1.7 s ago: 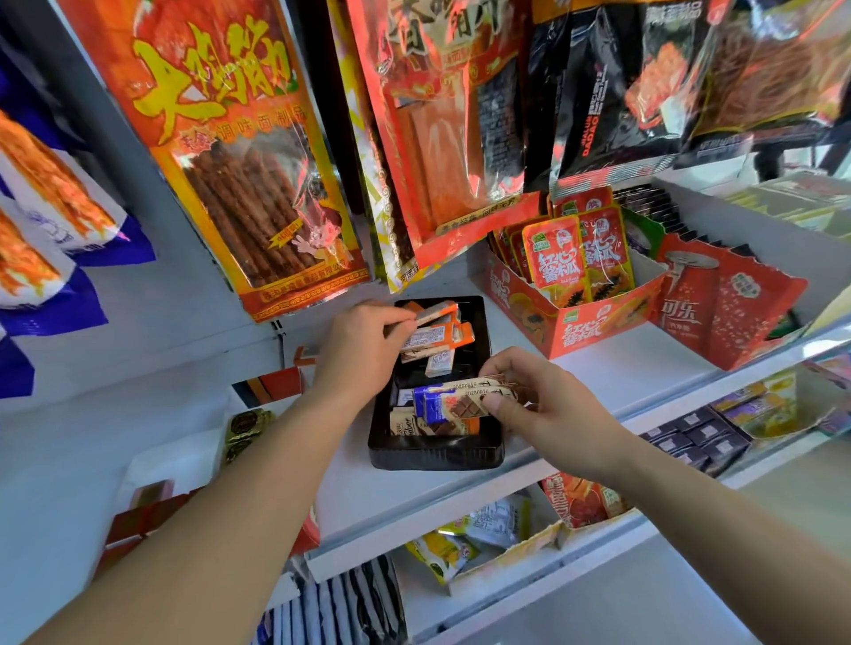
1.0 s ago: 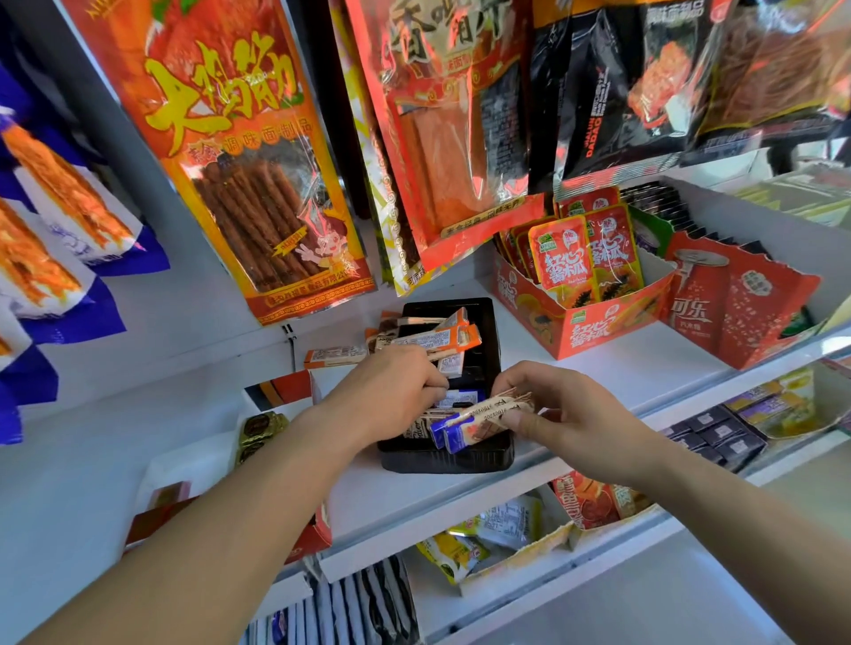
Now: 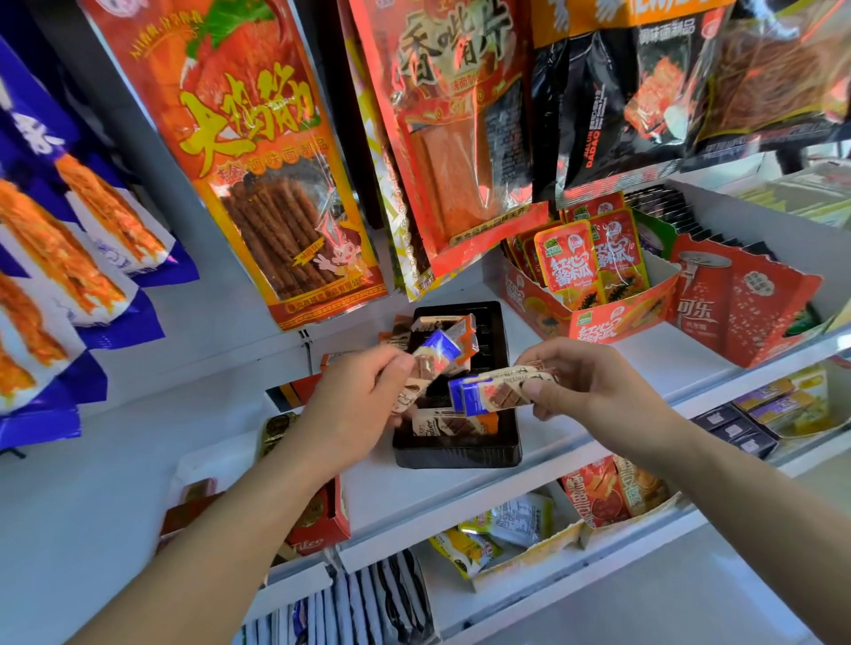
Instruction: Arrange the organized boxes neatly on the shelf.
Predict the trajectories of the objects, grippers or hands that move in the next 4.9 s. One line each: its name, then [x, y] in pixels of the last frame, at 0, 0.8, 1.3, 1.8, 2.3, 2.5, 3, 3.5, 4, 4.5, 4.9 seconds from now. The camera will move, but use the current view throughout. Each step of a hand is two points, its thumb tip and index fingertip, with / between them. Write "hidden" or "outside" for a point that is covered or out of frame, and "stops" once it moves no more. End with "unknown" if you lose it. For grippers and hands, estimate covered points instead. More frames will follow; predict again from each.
bunch of blue-ended chocolate bars: [496, 391] [471, 400] [455, 412] [443, 405] [453, 369] [452, 372] [478, 362] [458, 391] [460, 401] stops
blue-ended chocolate bar: [424, 368] [358, 379] [394, 414] [409, 419] [439, 377] [440, 378] [468, 368] [448, 396] [447, 406] hidden hidden
left hand: [406, 356]/[419, 384] [364, 370]/[375, 355] [402, 393]/[393, 359] [442, 412]/[440, 379] [439, 399]/[436, 346] [453, 401]/[443, 335] [415, 380]/[411, 347] [413, 401]/[416, 389] [415, 410]/[426, 401] [458, 429]/[450, 408] [455, 430]/[440, 416]
right hand: [526, 384]/[518, 375] [479, 374]/[469, 388] [458, 383]/[446, 389] [446, 378]/[444, 360] [466, 348]/[468, 349] [465, 349]/[467, 349] [485, 344]/[500, 343] [461, 366]/[494, 374] [467, 377]/[482, 375] [497, 422]/[492, 406] [493, 429]/[498, 406]

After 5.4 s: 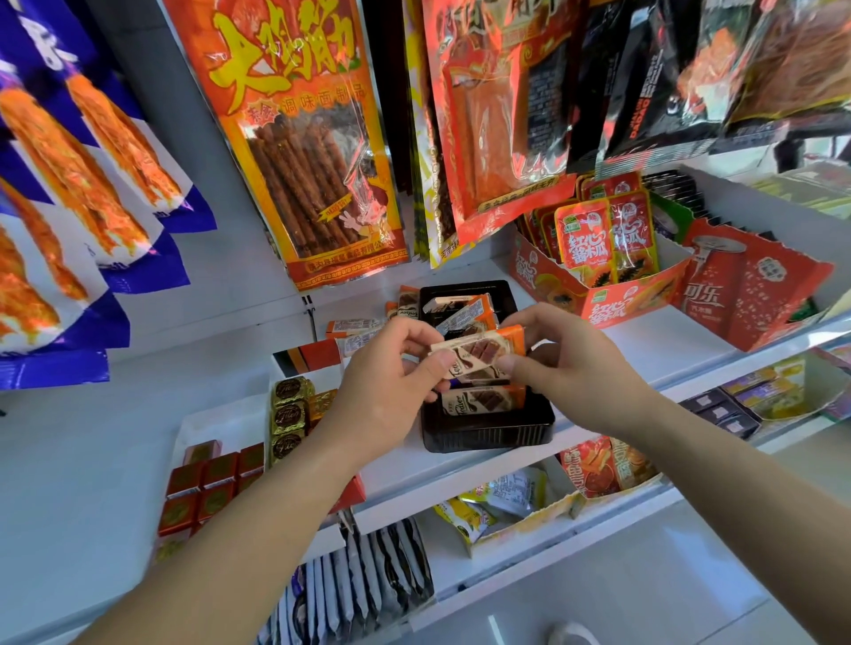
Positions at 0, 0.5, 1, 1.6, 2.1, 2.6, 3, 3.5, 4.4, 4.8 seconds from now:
bunch of orange-ended chocolate bars: [477, 352] [536, 329] [551, 328] [498, 358] [488, 351] [481, 353] [480, 360] [485, 363] [493, 391] [495, 394]
orange-ended chocolate bar: [483, 399] [486, 399] [463, 352] [449, 336] [454, 336] [467, 340] [469, 337] [481, 356] [487, 386] [491, 389]
left hand: [444, 352]/[441, 342] [471, 391]/[459, 383] [424, 348]/[422, 349] [424, 344]/[423, 326] [429, 340]/[425, 330] [440, 345]/[441, 338] [455, 361]/[454, 339] [473, 384]/[469, 340] [462, 413]/[452, 388] [476, 402]/[468, 396]
right hand: [500, 357]/[501, 338] [555, 322]/[547, 329] [566, 317]/[557, 318] [518, 335]/[506, 344] [506, 331]/[499, 337] [495, 328]/[483, 322] [502, 336]/[494, 345] [510, 346]/[506, 349] [501, 363]/[511, 390] [525, 369]/[517, 387]

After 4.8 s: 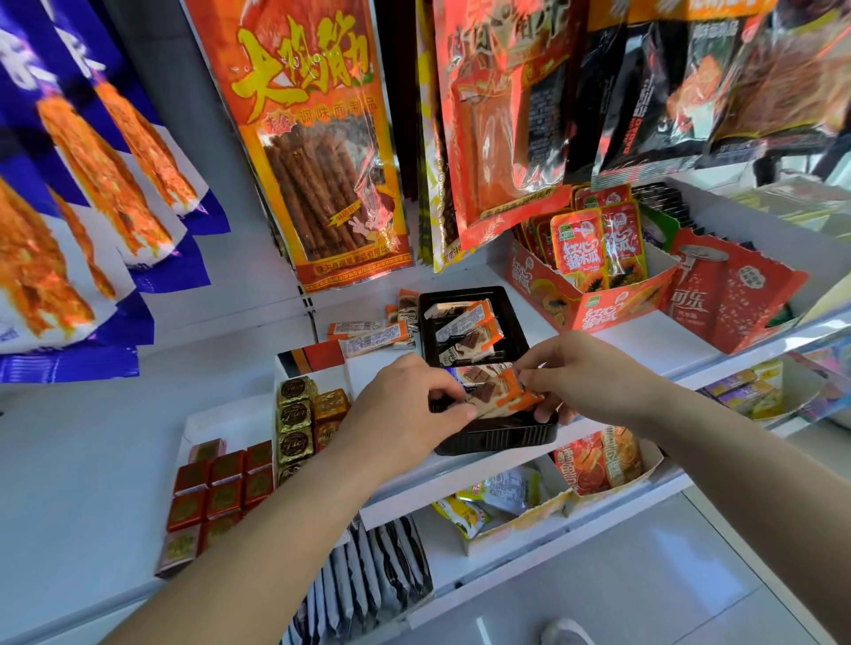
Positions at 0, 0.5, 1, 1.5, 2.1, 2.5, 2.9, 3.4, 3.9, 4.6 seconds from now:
bunch of orange-ended chocolate bars: [496, 392] [485, 395] [488, 402] [486, 406] stops
orange-ended chocolate bar: [471, 344] [471, 344] [471, 344] [471, 344] [470, 342] [450, 340] [452, 377] [473, 373] [446, 362] [442, 350]
orange-ended chocolate bar: [464, 321] [464, 321] [464, 321] [464, 321] [464, 321] [464, 321] [459, 319] [536, 313] [514, 320] [482, 339]
left hand: [478, 401]/[470, 395] [469, 394]/[458, 386] [460, 398]/[460, 397] [458, 402]/[457, 390] [448, 359]/[444, 335] [429, 346]/[443, 330] [440, 405]/[440, 345] [498, 392]/[451, 363] [414, 348]/[421, 335] [423, 357]/[423, 330]
right hand: [524, 369]/[516, 387] [489, 374]/[500, 385] [504, 379]/[503, 364] [511, 391]/[502, 384] [496, 322]/[497, 311] [504, 301]/[506, 307] [463, 343]/[489, 320] [552, 311]/[545, 307] [538, 314]/[537, 308] [511, 349]/[510, 321]

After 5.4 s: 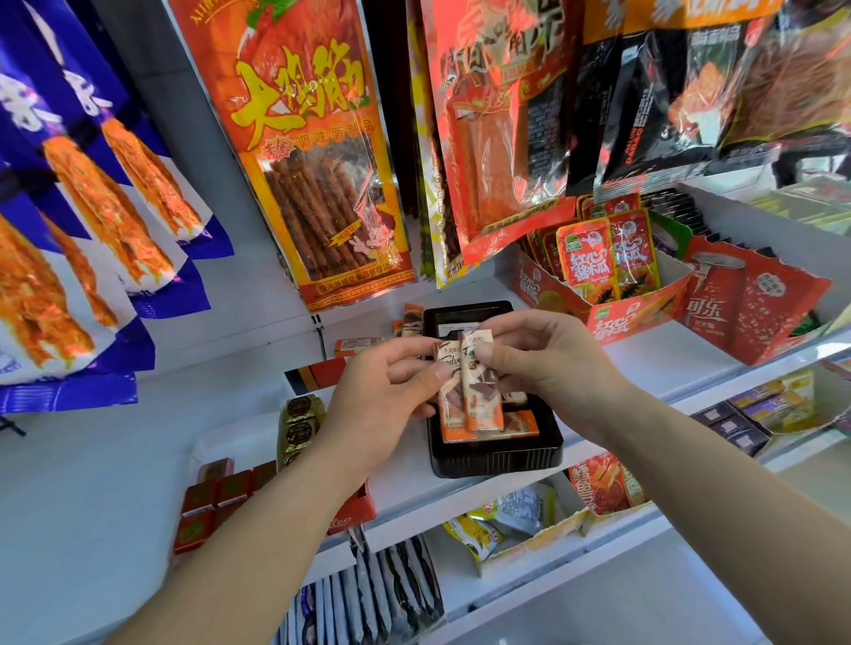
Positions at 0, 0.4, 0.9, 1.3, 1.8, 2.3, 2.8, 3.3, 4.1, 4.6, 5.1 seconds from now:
orange-ended chocolate bar: [452, 390] [447, 378] [410, 373] [399, 369] [318, 372] [355, 401] [388, 460] [447, 419] [477, 365] stops
orange-ended chocolate bar: [481, 382] [452, 372] [413, 370] [401, 366] [321, 369] [356, 398] [388, 456] [448, 415] [476, 362] [477, 370] hidden
orange-ended chocolate bar: hidden hidden hidden hidden [372, 353] [438, 378] [418, 458] [465, 411] [471, 359] [471, 368] hidden
orange-ended chocolate bar: [456, 325] [456, 325] [456, 325] [460, 327] [468, 326] stops
left hand: [444, 369]/[446, 345] [442, 359]/[429, 314] [405, 364]/[400, 341] [394, 359]/[384, 341] [314, 361]/[299, 342] [353, 393]/[340, 371] [381, 467]/[371, 428] [444, 423]/[432, 385] [458, 400]/[440, 360] [456, 404]/[439, 364] [425, 364]/[415, 347]
right hand: [479, 354]/[478, 339] [465, 348]/[460, 351] [479, 320]/[478, 321] [468, 327]/[463, 317] [390, 357]/[399, 332] [474, 380]/[475, 366] [471, 450]/[464, 413] [485, 398]/[469, 390] [487, 348]/[484, 358] [484, 356]/[485, 358] [478, 366]/[480, 346]

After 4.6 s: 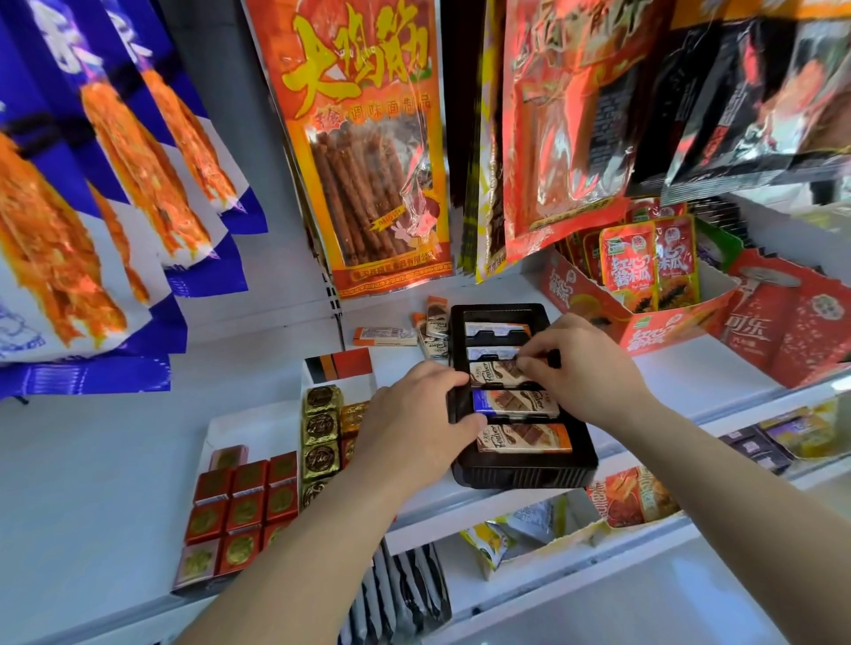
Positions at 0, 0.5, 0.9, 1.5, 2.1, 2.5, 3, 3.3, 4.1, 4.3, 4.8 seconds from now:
black plastic tray: [516, 398] [516, 398] [518, 396] [533, 374] stops
orange-ended chocolate bar: [508, 374] [538, 367] stops
orange-ended chocolate bar: [386, 336] [386, 336] [405, 338] [420, 401] [411, 388] [493, 350] [500, 378] [505, 378] [520, 361] [521, 357] [530, 360]
pair of orange-ended chocolate bars: [432, 328] [432, 328] [432, 328] [432, 328] [432, 328] [432, 328] [420, 344] [419, 342] [438, 336] [430, 342] [436, 383]
left hand: [487, 407]/[469, 364] [456, 363]/[445, 344] [394, 357]/[402, 332] [426, 355]/[426, 333] [431, 371]/[422, 349] [435, 322]/[441, 310] [416, 375]/[425, 346] [435, 361]/[391, 348] [438, 353]/[423, 339] [423, 354]/[410, 337] [443, 402]/[457, 362]
right hand: [515, 358]/[515, 360] [511, 369]/[511, 347] [510, 380]/[506, 352] [468, 365]/[463, 337] [449, 391]/[446, 350] [507, 352]/[505, 362] [524, 369]/[526, 379] [526, 369]/[530, 377] [546, 354]/[545, 366] [548, 349]/[543, 356] [563, 344]/[550, 350]

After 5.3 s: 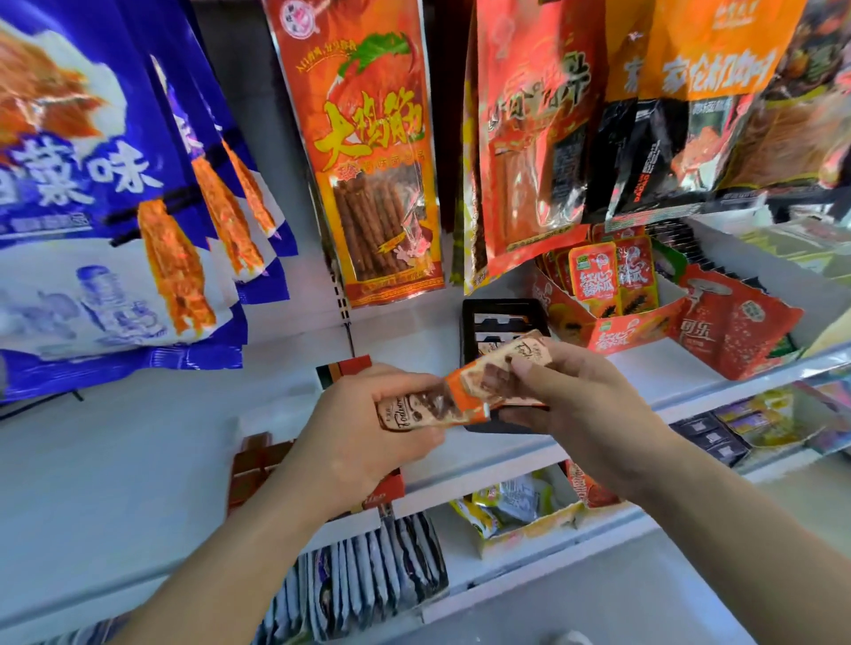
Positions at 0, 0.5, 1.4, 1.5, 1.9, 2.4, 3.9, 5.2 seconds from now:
black plastic tray: [511, 364] [511, 364] [511, 364] [511, 364] [511, 364] [511, 364] [470, 402] [471, 400]
orange-ended chocolate bar: [497, 374] [499, 390] [460, 428] [462, 422] [463, 392] [455, 388] [519, 369] [499, 342]
pair of orange-ended chocolate bars: [431, 407] [424, 409] [445, 415] [445, 415] [388, 368] [446, 389] [517, 373] [498, 345]
orange-ended chocolate bar: [501, 319] [501, 319] [501, 319] [501, 319] [501, 319] [501, 319] [501, 319] [429, 324]
left hand: [441, 435]/[451, 385] [433, 434]/[437, 384] [466, 452]/[467, 389] [459, 443]/[467, 391] [404, 390]/[403, 344] [461, 420]/[468, 369] [450, 350]/[452, 357] [430, 355]/[425, 340]
right hand: [507, 361]/[493, 369] [491, 379]/[462, 357] [438, 406]/[462, 420] [441, 392]/[462, 415] [495, 389]/[474, 374] [490, 370]/[466, 380] [528, 364]/[530, 361] [510, 338]/[517, 330]

